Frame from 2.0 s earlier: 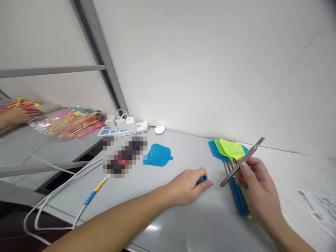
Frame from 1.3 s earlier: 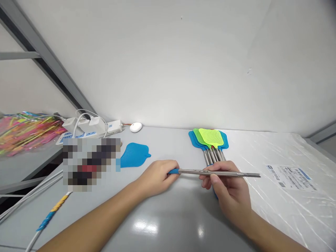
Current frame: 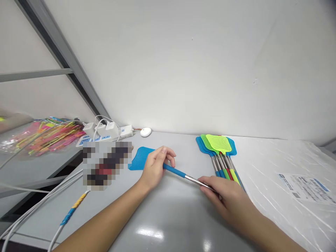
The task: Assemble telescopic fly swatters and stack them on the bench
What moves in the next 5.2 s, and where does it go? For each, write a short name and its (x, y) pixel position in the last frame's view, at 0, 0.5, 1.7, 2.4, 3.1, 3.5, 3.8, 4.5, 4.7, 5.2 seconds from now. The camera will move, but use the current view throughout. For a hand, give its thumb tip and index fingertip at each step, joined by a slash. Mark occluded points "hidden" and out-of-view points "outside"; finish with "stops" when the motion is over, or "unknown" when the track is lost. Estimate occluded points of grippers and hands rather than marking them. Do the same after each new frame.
telescopic metal rod: (196, 182) (190, 192) (195, 194) (195, 176) (158, 145) (186, 170) (173, 154) (182, 160) (181, 154) (190, 163)
blue handle grip: (174, 171) (167, 179) (182, 188) (177, 174) (150, 150) (174, 169) (163, 158) (172, 166) (172, 163) hidden
blue mesh swatter head: (141, 158) (141, 158) (141, 158) (141, 158) (151, 161) (176, 175) (176, 179) (182, 188) (185, 187) (206, 177)
left hand: (167, 148)/(175, 157) (151, 134)/(174, 147) (190, 174)/(189, 177) (186, 173)/(176, 178) (155, 149)/(149, 153) (181, 170)/(176, 172) (173, 156)/(164, 160) (185, 164)/(176, 173) (186, 161)/(181, 168) (196, 172)/(196, 178)
right hand: (205, 189)/(197, 185) (198, 199)/(195, 202) (194, 196)/(192, 197) (210, 179)/(206, 180) (200, 196)/(194, 175) (188, 217)/(182, 183) (187, 214)/(179, 188) (188, 208)/(187, 179) (192, 203)/(194, 170) (201, 181)/(192, 174)

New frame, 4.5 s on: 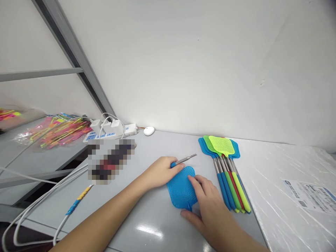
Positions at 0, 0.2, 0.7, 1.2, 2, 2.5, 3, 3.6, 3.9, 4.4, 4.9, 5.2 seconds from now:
telescopic metal rod: (183, 160) (182, 154) (191, 163) (201, 177) (198, 173) (196, 174) (196, 177) (198, 179) (197, 176) (194, 170) (197, 162) (191, 173)
blue handle grip: (173, 165) (173, 162) hidden hidden hidden (181, 181) (183, 180) (183, 181) (183, 181) (183, 181) (209, 194) (202, 193)
blue mesh swatter head: (182, 188) (185, 186) (205, 178) (234, 157) (238, 159) (237, 161) (248, 170) (242, 169) (241, 169) (222, 140) (185, 130) (169, 143)
left hand: (186, 164)/(177, 173) (187, 161)/(182, 168) (196, 173)/(197, 179) (200, 184)/(198, 199) (197, 179)/(197, 195) (196, 182)/(192, 193) (195, 182)/(186, 185) (196, 184)/(186, 189) (192, 180)/(184, 183) (199, 173)/(200, 186) (201, 161)/(212, 167) (176, 145)/(185, 150)
right hand: (187, 208)/(188, 179) (191, 203)/(195, 170) (201, 182)/(193, 174) (240, 162)/(233, 170) (227, 165)/(220, 172) (224, 168)/(222, 184) (225, 171)/(226, 192) (216, 174)/(224, 198) (215, 170)/(223, 196) (205, 192)/(202, 184) (202, 191)/(196, 187) (199, 191)/(195, 197)

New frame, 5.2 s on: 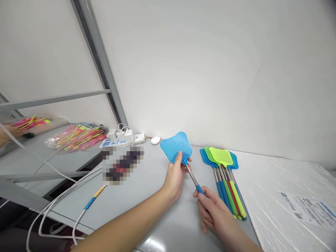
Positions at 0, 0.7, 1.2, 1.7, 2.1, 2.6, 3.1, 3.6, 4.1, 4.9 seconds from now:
telescopic metal rod: (193, 176) (210, 192) (212, 193) (210, 192) (196, 177) (201, 175) (197, 179) (204, 182) (210, 200) (198, 205)
blue handle grip: (202, 193) (233, 237) (230, 232) (229, 229) (234, 233) (242, 237) (243, 236) (290, 250) outside outside
blue mesh swatter head: (176, 148) (193, 158) (195, 157) (190, 154) (168, 135) (171, 132) (163, 137) (131, 133) (95, 160) (65, 194)
left hand: (181, 152)/(188, 156) (201, 166)/(207, 176) (206, 173)/(204, 189) (202, 167)/(207, 174) (180, 145)/(182, 150) (207, 174)/(209, 185) (209, 181)/(204, 197) (192, 165)/(180, 180) (217, 196)/(209, 221) (188, 195)/(187, 223)
right hand: (199, 190)/(195, 198) (207, 182)/(202, 191) (207, 177)/(204, 189) (205, 178)/(205, 194) (201, 184)/(206, 200) (204, 183)/(210, 200) (202, 189)/(209, 203) (226, 204)/(236, 215) (260, 226)/(255, 217) (268, 234)/(277, 233)

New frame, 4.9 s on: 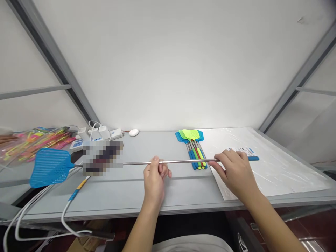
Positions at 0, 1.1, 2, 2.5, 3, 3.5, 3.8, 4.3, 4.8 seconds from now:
telescopic metal rod: (168, 162) (177, 168) (177, 158) (214, 157) (215, 161) (208, 167) (198, 172) (187, 172) (170, 170)
blue handle grip: (252, 159) (273, 177) (275, 150) hidden hidden hidden (276, 162) (276, 169) (257, 169)
blue mesh swatter head: (51, 167) (37, 161) (71, 166) (96, 171) (92, 188) (84, 176) (76, 181) (71, 171) (54, 167)
left hand: (160, 156)/(161, 174) (165, 160)/(164, 178) (169, 152)/(170, 166) (142, 158)/(148, 170) (139, 169)/(149, 186) (126, 168)/(141, 176) (168, 169)/(179, 176) (147, 167)/(156, 174) (123, 163)/(128, 168)
right hand: (209, 163)/(215, 163) (225, 171)/(229, 174) (208, 175)/(210, 170) (239, 144)/(240, 154) (224, 146)/(213, 162) (222, 153)/(215, 166) (212, 159)/(204, 171) (228, 160)/(223, 173) (242, 159)/(238, 171)

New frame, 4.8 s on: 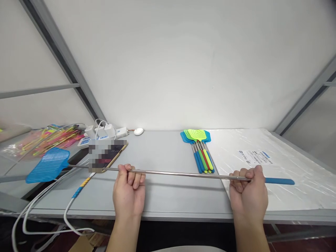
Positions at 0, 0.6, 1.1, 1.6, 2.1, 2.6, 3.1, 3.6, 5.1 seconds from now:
telescopic metal rod: (173, 174) (179, 173) (173, 172) (160, 175) (167, 168) (148, 172) (175, 177) (191, 180) (181, 174)
blue handle grip: (279, 181) (290, 180) (289, 185) (257, 180) (252, 176) (244, 178) (259, 179) (263, 188) (208, 179)
blue mesh swatter head: (49, 165) (53, 164) (67, 155) (64, 167) (78, 158) (32, 164) (69, 172) (106, 169) (142, 164)
left hand: (124, 163)/(129, 168) (137, 164)/(145, 166) (167, 165)/(177, 171) (188, 171)/(199, 178) (160, 163)/(167, 163) (168, 169)/(177, 173) (132, 166)/(150, 160) (170, 168)/(187, 169) (155, 168)/(167, 161)
right hand: (257, 166)/(252, 179) (265, 164)/(262, 177) (267, 168)/(254, 184) (233, 166)/(217, 168) (253, 166)/(241, 173) (244, 168)/(238, 178) (256, 169)/(252, 179) (254, 177)/(252, 188) (205, 171)/(197, 176)

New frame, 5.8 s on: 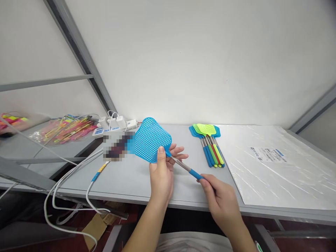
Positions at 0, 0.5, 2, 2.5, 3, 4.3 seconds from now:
telescopic metal rod: (182, 165) (193, 141) (210, 138) (204, 137) (184, 139) (173, 135)
blue handle grip: (200, 178) (200, 157) (216, 150) (203, 151) (161, 141) (159, 135)
blue mesh swatter head: (150, 141) (180, 112) (204, 119) (208, 119) (198, 130) (190, 134)
bunch of colourful fly swatters: (209, 143) (209, 143) (209, 143) (200, 139) (186, 140) (175, 130)
left hand: (161, 149)/(172, 147) (188, 124)/(199, 131) (199, 128)/(197, 136) (208, 136)/(197, 140) (187, 144)/(184, 137) (179, 143)/(178, 148)
right hand: (202, 184)/(196, 183) (202, 159)/(195, 168) (214, 150)/(219, 151) (200, 149)/(205, 156) (164, 170)/(163, 158) (186, 161)/(181, 161)

